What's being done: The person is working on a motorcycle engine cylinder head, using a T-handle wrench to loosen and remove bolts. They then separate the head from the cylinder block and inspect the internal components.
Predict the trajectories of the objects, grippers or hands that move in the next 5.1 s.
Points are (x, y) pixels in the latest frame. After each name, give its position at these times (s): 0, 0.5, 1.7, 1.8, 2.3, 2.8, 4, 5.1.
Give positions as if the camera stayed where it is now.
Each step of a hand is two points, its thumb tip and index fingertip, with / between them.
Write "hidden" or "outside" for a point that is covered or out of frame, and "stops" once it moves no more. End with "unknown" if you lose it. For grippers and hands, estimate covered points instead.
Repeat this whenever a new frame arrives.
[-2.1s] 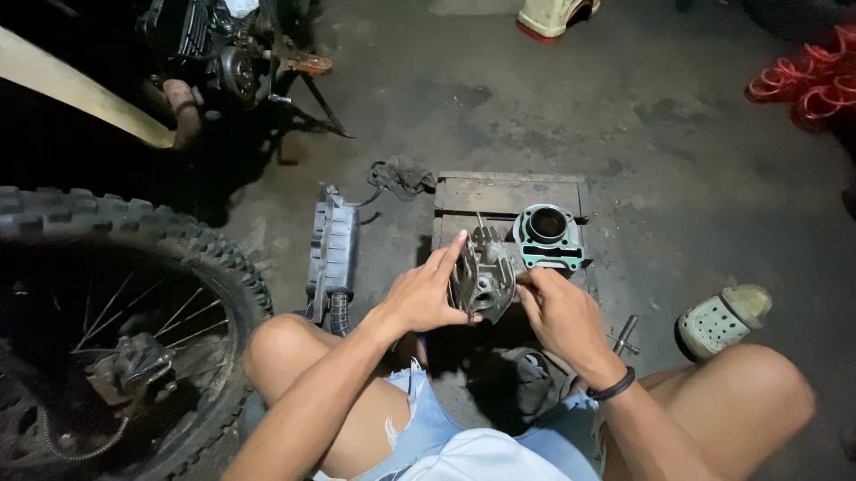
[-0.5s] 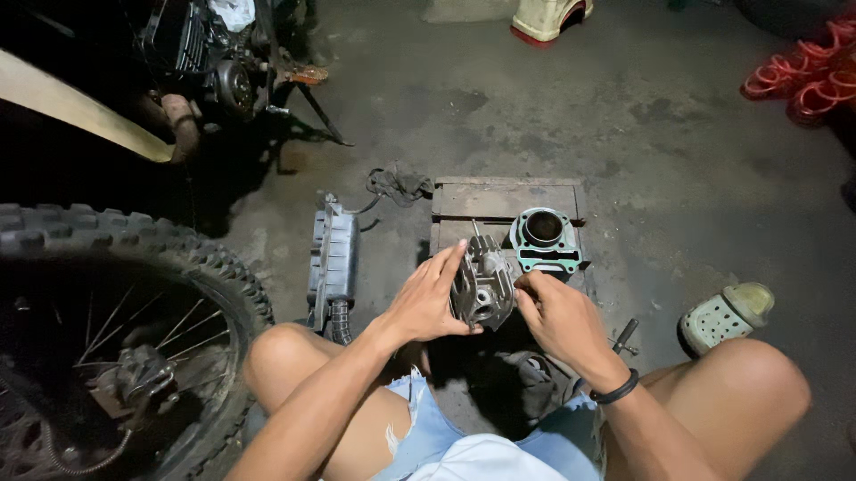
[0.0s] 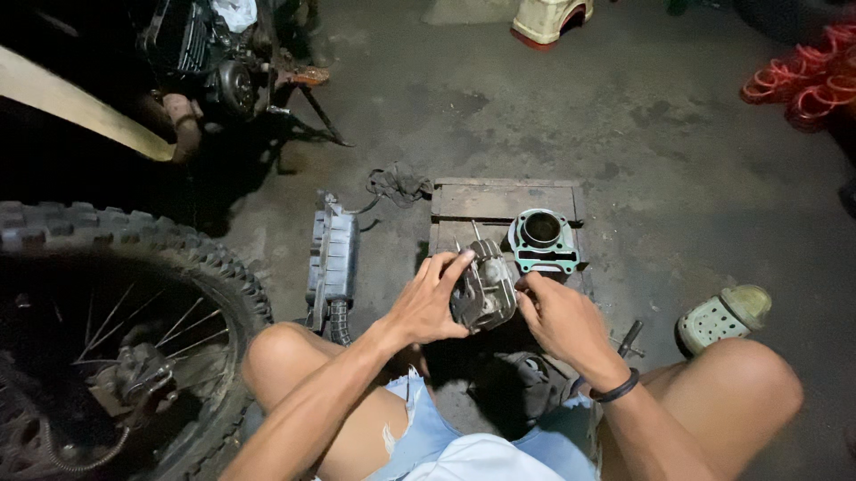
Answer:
grey metal cylinder head: (484, 286) (482, 277) (417, 203) (413, 206) (440, 235) (462, 254) (474, 274) (448, 268)
metal T-handle wrench: (623, 345) (635, 337) (651, 336) (650, 337) (527, 270) (505, 278) (515, 281) (492, 289)
left hand: (465, 329)/(471, 251) (463, 312)/(483, 299) (431, 232)/(380, 181) (413, 216)/(378, 189) (410, 239)/(418, 231) (421, 239)/(454, 258) (427, 247)/(475, 280) (435, 257)/(417, 220)
right hand: (520, 296)/(519, 293) (533, 283)/(530, 280) (558, 271)/(554, 263) (556, 271)/(551, 266) (525, 277)/(527, 265) (508, 288)/(513, 286) (521, 290)/(525, 292) (492, 284)/(487, 294)

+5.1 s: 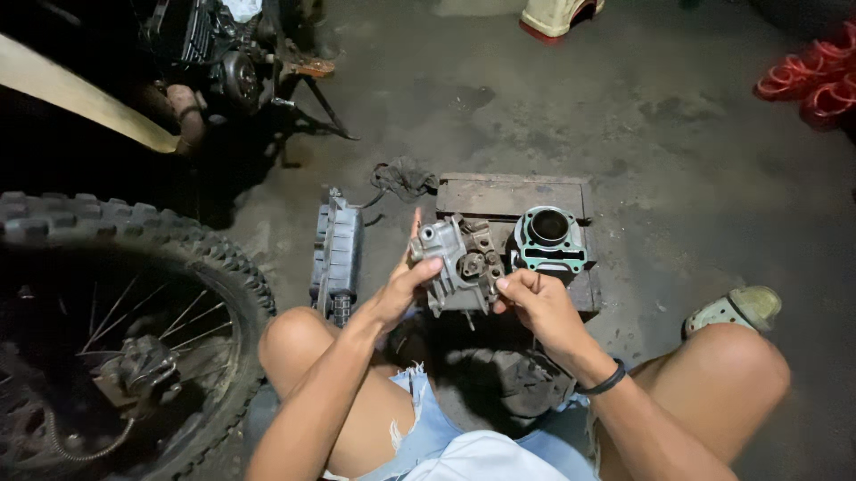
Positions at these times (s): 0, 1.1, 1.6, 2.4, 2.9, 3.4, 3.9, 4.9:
metal T-handle wrench: (499, 287) (488, 297) (492, 299) (489, 296) (513, 279) (535, 243) (518, 269) (624, 334)
left hand: (442, 254)/(423, 215) (447, 233)/(437, 221) (456, 232)/(450, 228) (466, 214)/(454, 229) (443, 221)/(430, 205) (445, 231)/(441, 211) (454, 236)/(442, 211) (443, 227)/(426, 212)
right hand: (499, 282)/(494, 292) (495, 298)/(486, 303) (490, 307)/(486, 308) (483, 311)/(480, 296) (516, 292)/(509, 274) (552, 244)/(532, 248) (525, 269)/(517, 268) (535, 282)/(527, 279)

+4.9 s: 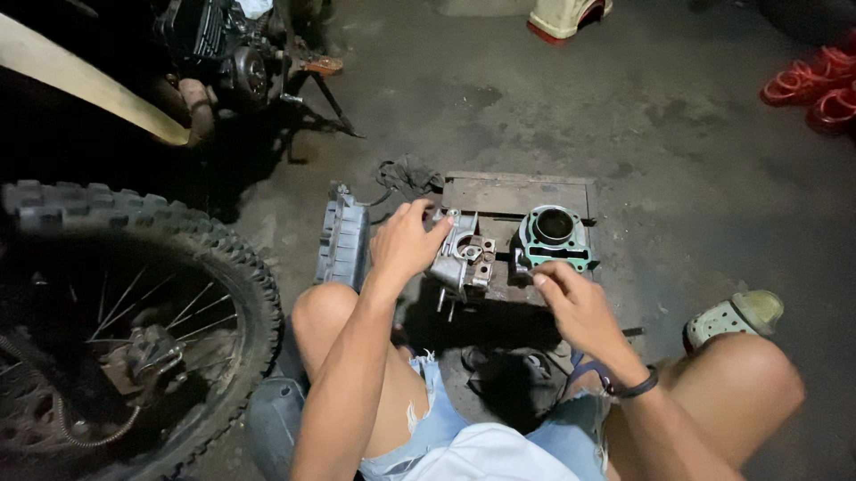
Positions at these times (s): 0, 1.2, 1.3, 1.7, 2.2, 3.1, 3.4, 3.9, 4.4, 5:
metal T-handle wrench: (626, 333) (593, 239) (593, 236) (592, 237) (591, 249) (595, 276) (593, 275) (595, 271) (596, 270) (596, 277)
left hand: (449, 224)/(431, 209) (455, 241)/(438, 206) stops
right hand: (538, 279)/(530, 277) (499, 264)/(501, 272) (499, 264)/(503, 272) (496, 265)/(500, 270) (496, 263)/(498, 272) (497, 279)/(499, 282) (501, 276)/(498, 279) stops

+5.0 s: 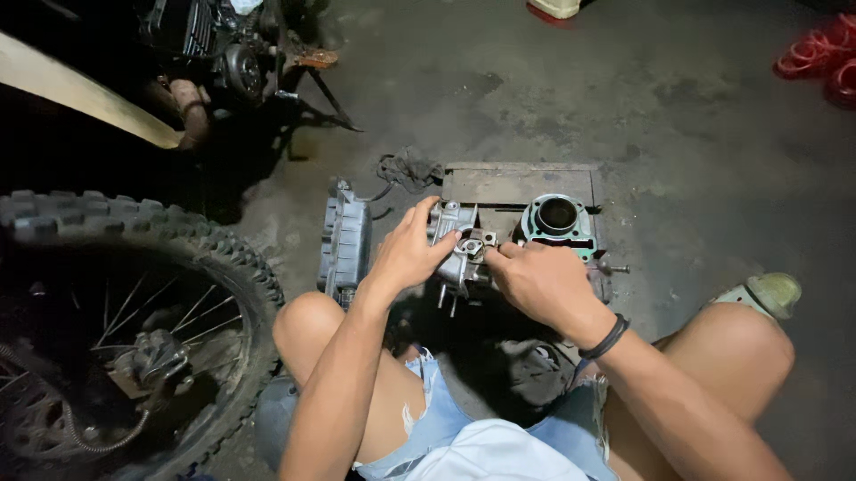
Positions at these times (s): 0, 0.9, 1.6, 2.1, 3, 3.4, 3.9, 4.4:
metal T-handle wrench: (602, 269) (604, 262) (607, 267) (632, 261) (644, 236) (624, 235) (623, 270) (605, 295)
left hand: (456, 235)/(437, 201) (455, 235)/(437, 201) (457, 236)/(437, 201) (430, 216)/(428, 199) (438, 222)/(425, 208) (465, 238)/(443, 197) stops
right hand: (500, 265)/(504, 269) (503, 267)/(509, 269) (508, 264)/(505, 262) (527, 260)/(533, 252) (563, 254)/(557, 245) (533, 268)/(535, 263) (533, 279)/(532, 275) (511, 280)/(514, 277)

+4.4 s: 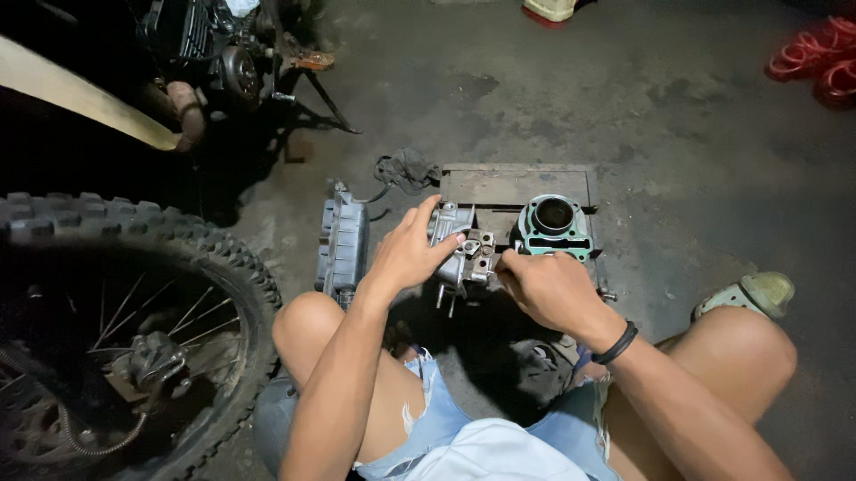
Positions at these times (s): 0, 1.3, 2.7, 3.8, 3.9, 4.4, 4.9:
metal T-handle wrench: (602, 294) (504, 274) (587, 246) (500, 278) (497, 274) (624, 299) (608, 313)
left hand: (460, 238)/(440, 199) (460, 238)/(441, 198) (483, 251)/(473, 216) (494, 276)/(492, 272) (492, 269)/(488, 269) (474, 231)/(452, 190) (475, 237)/(461, 205)
right hand: (508, 280)/(512, 277) (524, 277)/(529, 258) (628, 240)/(626, 229) (505, 289)/(502, 270) (501, 281)/(494, 264) (520, 290)/(515, 286) (509, 291)/(511, 287)

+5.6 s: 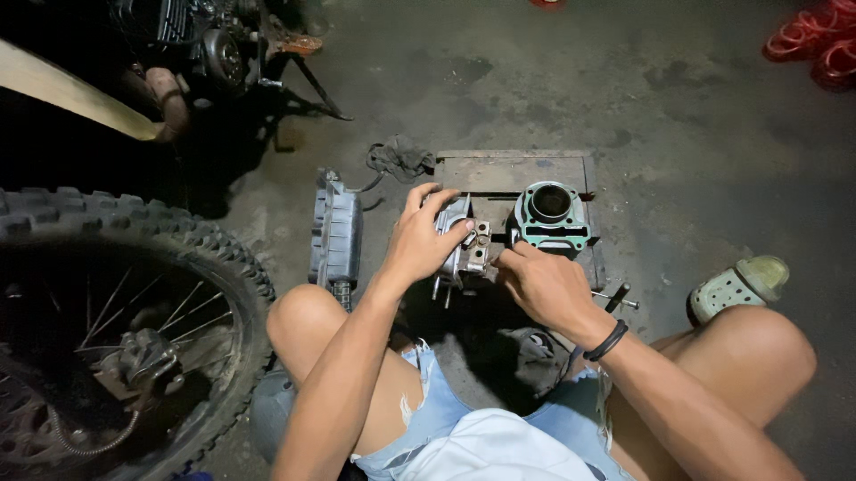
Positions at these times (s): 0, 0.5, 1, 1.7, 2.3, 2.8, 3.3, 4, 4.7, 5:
grey metal cylinder head: (457, 240) (457, 240) (457, 240) (458, 240) (459, 240) (456, 239) (449, 238) (441, 235) stops
metal T-handle wrench: (611, 299) (612, 297) (613, 296) (612, 292) (618, 299) (612, 290) (603, 283) (601, 250) stops
left hand: (471, 226)/(457, 194) (471, 226)/(457, 195) (469, 227)/(457, 195) (470, 227)/(457, 195) (469, 226)/(452, 189) (458, 225)/(442, 180) (450, 219)/(437, 175) stops
right hand: (510, 277)/(506, 273) (511, 277)/(506, 274) (510, 273)/(507, 272) (507, 270)/(507, 270) (514, 271)/(514, 270) (513, 258)/(514, 260) (500, 259)/(506, 263) (499, 252)/(502, 253) stops

